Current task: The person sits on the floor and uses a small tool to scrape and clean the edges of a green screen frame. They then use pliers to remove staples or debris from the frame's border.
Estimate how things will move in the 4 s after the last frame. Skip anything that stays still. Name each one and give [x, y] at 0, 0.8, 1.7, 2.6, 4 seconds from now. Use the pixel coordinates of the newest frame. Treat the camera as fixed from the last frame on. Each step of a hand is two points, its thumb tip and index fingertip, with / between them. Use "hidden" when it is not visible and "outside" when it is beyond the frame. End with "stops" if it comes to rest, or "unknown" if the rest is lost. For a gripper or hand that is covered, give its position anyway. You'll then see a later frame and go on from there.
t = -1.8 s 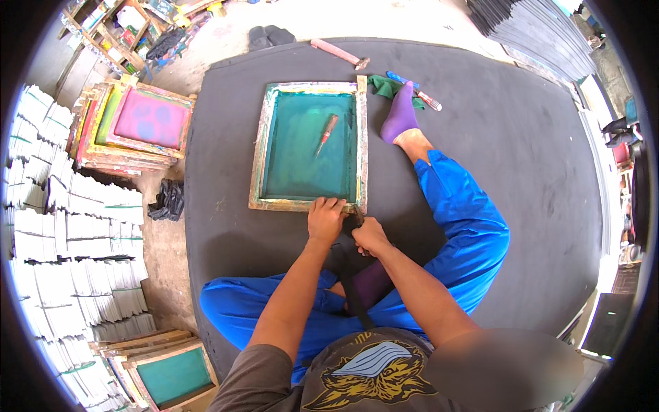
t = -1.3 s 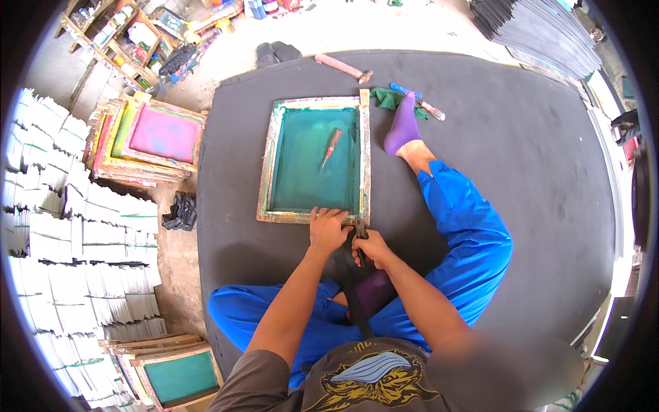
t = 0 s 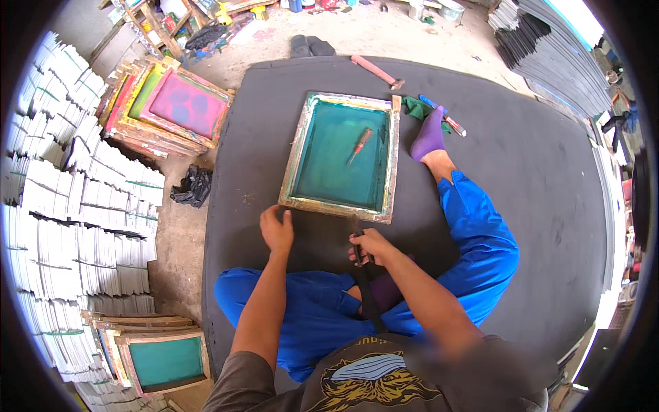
black-handled pliers: [357, 243] [381, 239] [386, 236] [378, 239] [368, 244]
left hand: [288, 212]/[277, 207] [367, 239]/[371, 215] [373, 238]/[374, 217] [364, 238]/[369, 217] [267, 201]/[260, 199]
right hand: [351, 238]/[352, 239] [374, 239]/[375, 243] [382, 236]/[381, 235] [374, 239]/[374, 241] [360, 238]/[361, 242]

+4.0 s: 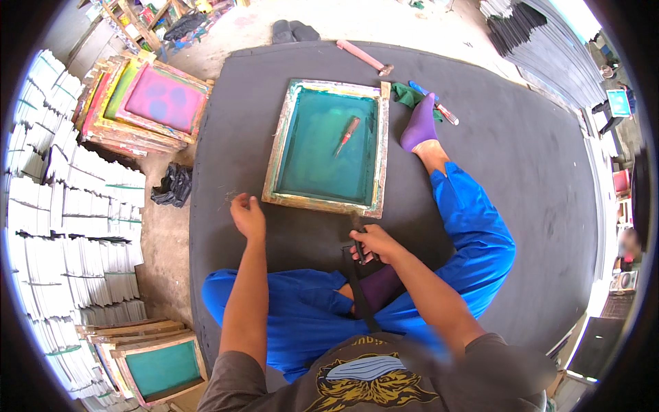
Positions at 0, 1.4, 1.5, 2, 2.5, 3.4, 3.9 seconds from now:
black-handled pliers: [359, 239] [369, 229] [370, 229] [367, 231] [362, 233] [363, 232] [351, 238]
left hand: [253, 197]/[246, 195] [355, 236]/[349, 219] [356, 236]/[350, 218] [349, 237]/[342, 211] [344, 238]/[340, 211] [343, 240]/[339, 212] [334, 217]/[328, 207]
right hand: [351, 233]/[353, 237] [361, 232]/[370, 234] [363, 230]/[369, 234] [359, 236]/[361, 233] [356, 235]/[359, 241] [355, 239]/[358, 236] [342, 248]/[343, 242]

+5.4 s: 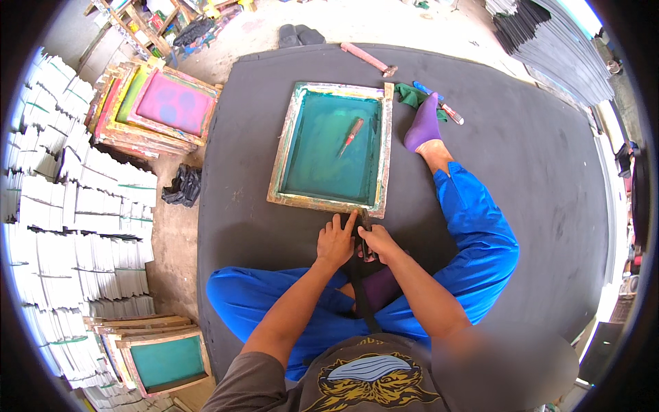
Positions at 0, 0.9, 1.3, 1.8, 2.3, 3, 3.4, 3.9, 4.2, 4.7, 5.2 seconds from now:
black-handled pliers: [366, 235] [364, 230] [363, 232] [343, 238] [312, 239] [358, 237] [369, 234] [370, 232] [368, 231] stops
left hand: [352, 239]/[355, 209] [349, 237]/[356, 211] [348, 236]/[354, 211] [332, 209]/[331, 207] [286, 206]/[288, 211] [333, 220]/[327, 200] [344, 224]/[342, 201] [353, 235]/[358, 211] [351, 237]/[355, 214] [344, 233]/[347, 213] [342, 234]/[344, 214]
right hand: [358, 227]/[360, 235] [358, 237]/[359, 236] [355, 238]/[356, 235] [335, 246]/[335, 241] [304, 237]/[302, 245] [350, 238]/[353, 242] [361, 233]/[366, 239] [362, 232]/[367, 237] [361, 231]/[367, 235] [363, 231]/[367, 232] [359, 234]/[358, 234]

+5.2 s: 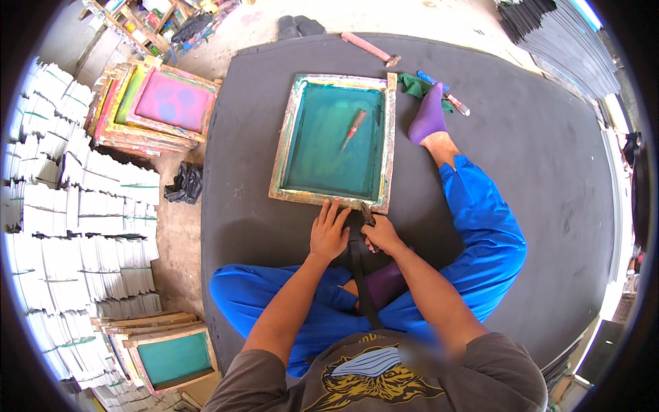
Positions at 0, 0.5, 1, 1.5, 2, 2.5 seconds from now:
black-handled pliers: [370, 225] [353, 237] [375, 227] [378, 224] [377, 220] [370, 223]
left hand: [347, 228]/[348, 208] [339, 213]/[337, 212] [300, 203]/[299, 206] [252, 202]/[251, 206] [321, 204]/[313, 196] [339, 218]/[335, 205]
right hand: [364, 228]/[364, 227] [346, 237]/[347, 242] [362, 220]/[367, 229] [365, 218]/[370, 228] [368, 223]/[374, 230] [366, 224]/[373, 224]

